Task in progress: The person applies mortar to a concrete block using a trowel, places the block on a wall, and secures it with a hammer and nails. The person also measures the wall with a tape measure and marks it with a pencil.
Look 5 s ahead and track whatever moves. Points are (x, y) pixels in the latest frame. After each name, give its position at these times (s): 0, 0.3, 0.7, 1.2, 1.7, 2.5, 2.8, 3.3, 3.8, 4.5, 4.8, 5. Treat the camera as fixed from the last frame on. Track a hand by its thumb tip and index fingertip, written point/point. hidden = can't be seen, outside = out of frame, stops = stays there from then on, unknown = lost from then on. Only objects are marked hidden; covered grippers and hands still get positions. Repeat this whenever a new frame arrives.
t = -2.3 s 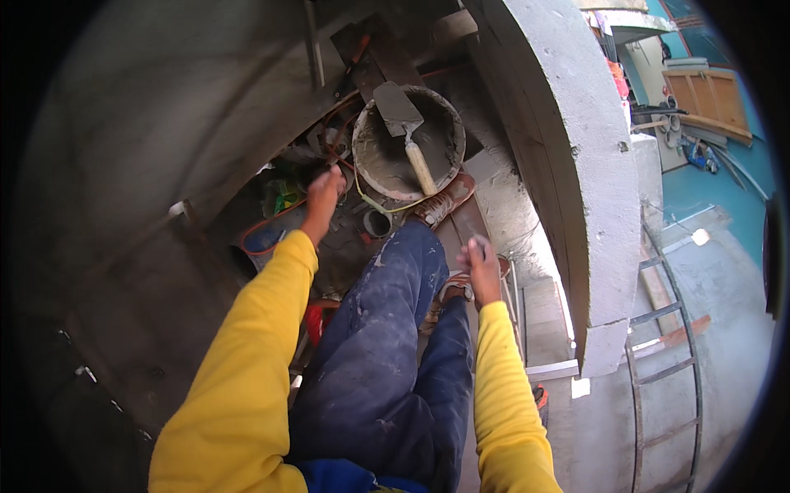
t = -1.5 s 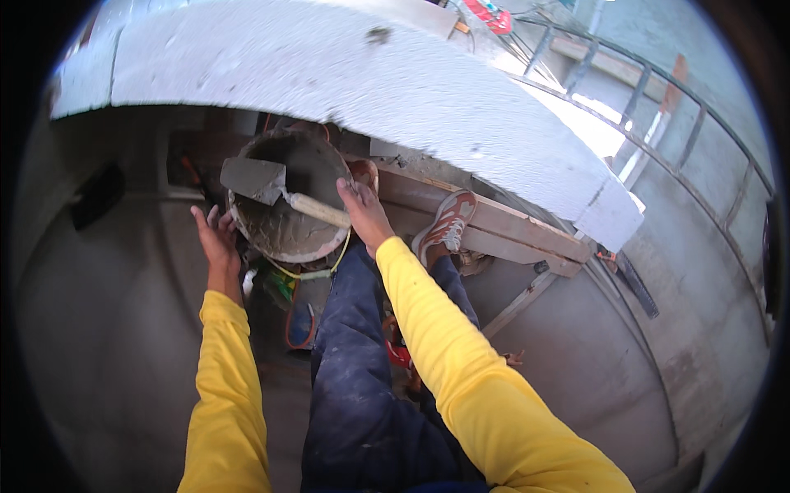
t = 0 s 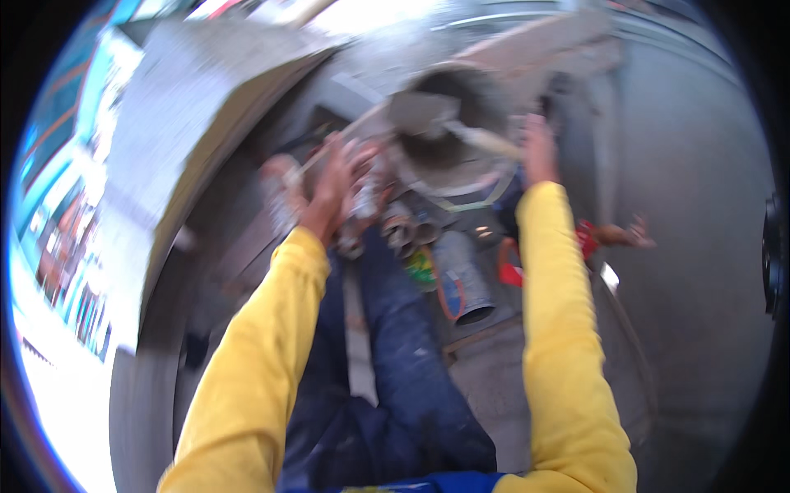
mortar bucket with yellow handle: (454, 136) (480, 113) stops
wooden-handled trowel: (452, 126) (478, 111) stops
tape measure: (559, 84) (559, 84) (559, 84) (559, 84) (559, 84) (559, 84) (559, 84) (559, 84) (559, 77) (494, 247) (371, 322) (320, 330)
left hand: (332, 133)/(358, 142) (260, 215)/(267, 210) (295, 285)/(291, 274) (314, 278)/(302, 265) (318, 278)/(292, 254) (312, 277)/(291, 254) (293, 283)/(299, 274) (273, 252)/(291, 259) (284, 215)/(298, 227) (379, 285)/(377, 258) (386, 323)/(376, 291) (344, 348)/(339, 320)
right hand: (532, 118)/(529, 117) (499, 228)/(505, 216) (416, 301)/(441, 274) (417, 299)/(442, 270) (418, 297)/(443, 268) (416, 298)/(441, 268) (441, 290)/(446, 287) (567, 104)/(583, 101) (549, 81)/(559, 69) (478, 265)/(491, 231) (368, 356)/(395, 296) (387, 352)/(425, 305)

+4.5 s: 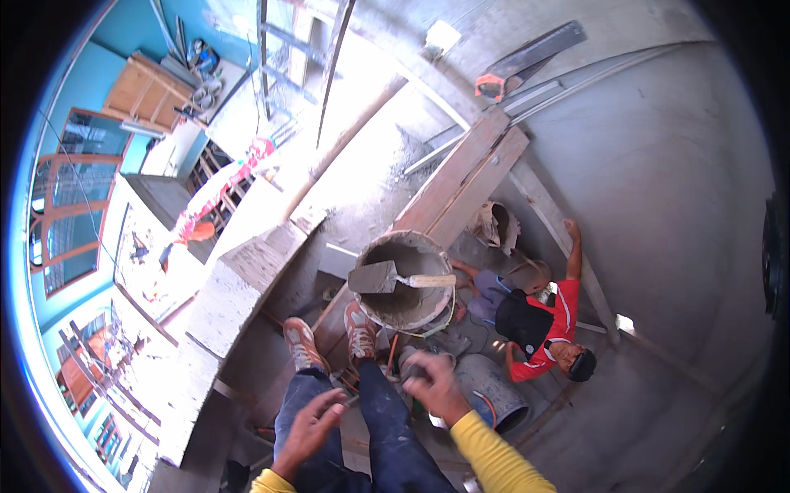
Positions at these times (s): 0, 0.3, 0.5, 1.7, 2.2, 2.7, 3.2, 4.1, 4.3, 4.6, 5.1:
tape measure: (413, 372) (342, 434) (311, 444) outside outside outside outside hidden outside outside outside
left hand: (337, 407)/(339, 393) (347, 430)/(344, 414) (323, 447)/(322, 434) outside outside unknown
right hand: (409, 386)/(412, 362) (340, 452)/(350, 413) (363, 455)/(384, 420) outside outside outside outside unknown

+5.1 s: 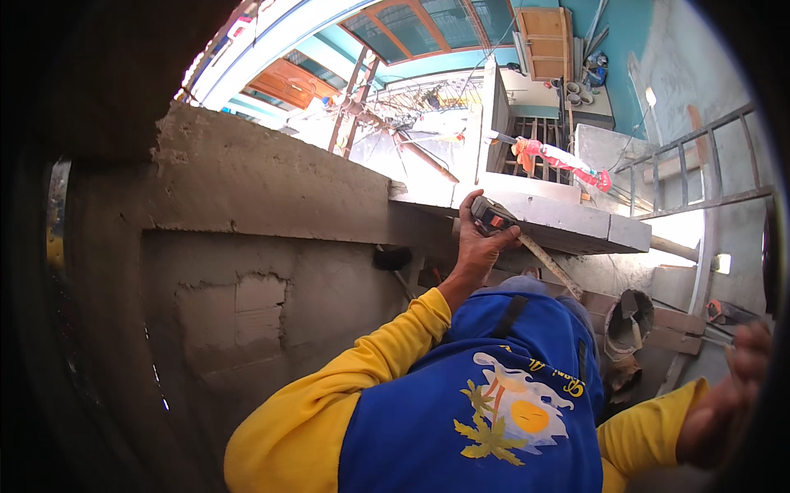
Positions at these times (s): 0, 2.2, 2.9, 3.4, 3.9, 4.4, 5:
tape measure: (491, 217) hidden (313, 151) stops
wooden pencil: hidden (497, 258) (473, 238) (471, 234) (411, 172) (392, 162) (391, 160)
right hand: (725, 389)/(740, 356) (493, 246)/(486, 259) (469, 227)/(461, 241) (466, 224)/(459, 237) (402, 169)/(401, 171) (379, 161)/(380, 161) (379, 161)/(378, 163)

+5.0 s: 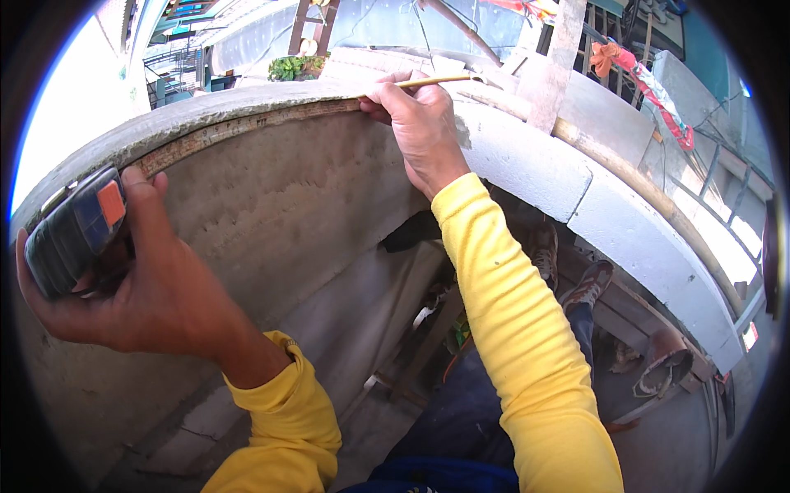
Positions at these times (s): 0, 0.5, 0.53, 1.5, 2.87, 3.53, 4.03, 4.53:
tape measure: (77, 230) (82, 239) (82, 239) (97, 250) (197, 159) (730, 373) hidden hidden
wooden pencil: (417, 84) (404, 68) (404, 67) (390, 62) (558, 345) (633, 404) (616, 424) (638, 440)
left hand: (143, 163)/(45, 227) (136, 165)/(42, 228) (136, 165)/(42, 228) (138, 178)/(41, 249) (170, 170)/(160, 164) (708, 340)/(731, 298) unknown
right hand: (375, 88)/(374, 92) (369, 76)/(366, 84) (367, 77)/(365, 85) (357, 78)/(361, 84) (551, 349)/(536, 357) (636, 403)/(617, 406) (621, 427)/(602, 426) (645, 438)/(634, 435)

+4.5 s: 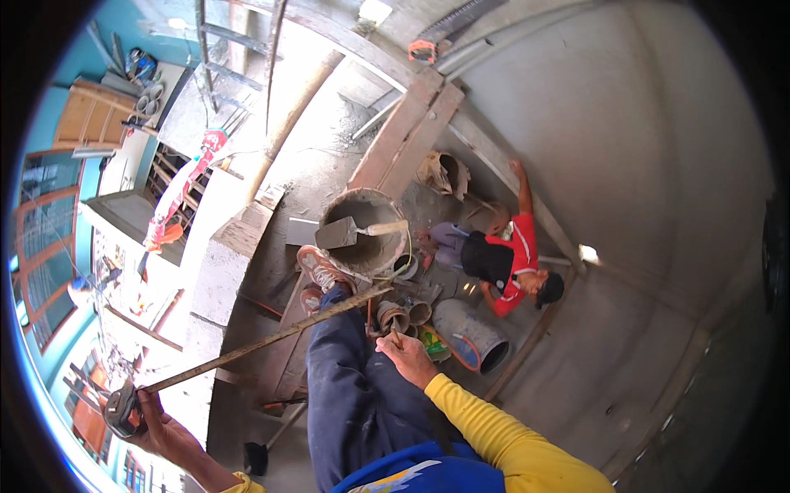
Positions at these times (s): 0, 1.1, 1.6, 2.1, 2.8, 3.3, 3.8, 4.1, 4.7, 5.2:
tape measure: (125, 410) (189, 415) (362, 163) (437, 147) (447, 77) (491, 12) outside outside outside outside
wooden pencil: (395, 336) (535, 67) (519, 72) (525, 24) outside outside outside outside outside outside
left hand: (138, 397)/(111, 396) (196, 382)/(168, 402) (382, 136)/(310, 177) (455, 116)/(407, 157) (458, 78)/(439, 82) (499, 12)/(492, 15) outside outside outside outside
right hand: (380, 340)/(381, 349) (517, 61)/(513, 81) (532, 71)/(523, 71) (505, 40)/(496, 51) outside outside outside outside outside outside

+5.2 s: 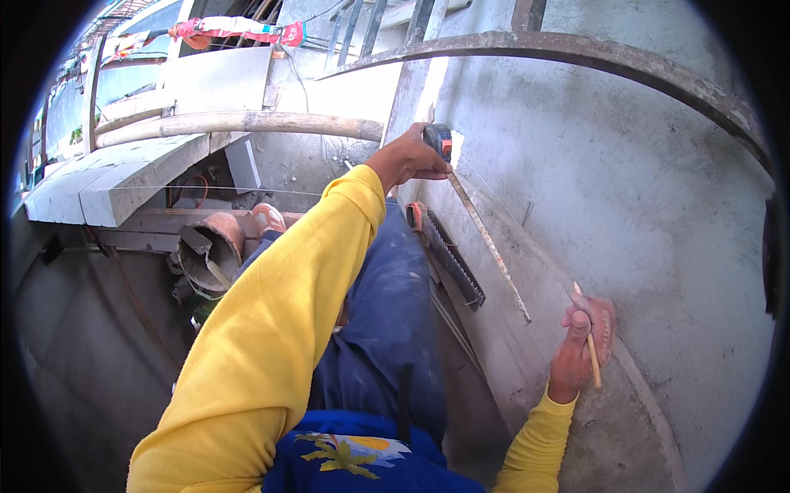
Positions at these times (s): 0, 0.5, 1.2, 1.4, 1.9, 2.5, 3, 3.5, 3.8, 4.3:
tape measure: (438, 143) (472, 173) (482, 184) (491, 189) stops
wooden pencil: (588, 335) (571, 320) (586, 282) (587, 282) (589, 287) (591, 292) (591, 294) stops
left hand: (449, 170)/(427, 130) (480, 193)/(465, 164) (485, 203)/(480, 180) (489, 205)/(486, 185) stops
right hand: (580, 311)/(574, 298) (561, 308)/(560, 290) (581, 274)/(575, 273) (583, 274)/(577, 273) (585, 281)/(577, 279) (587, 289)/(584, 287) (591, 291)/(586, 290) (593, 296)/(588, 301) stops

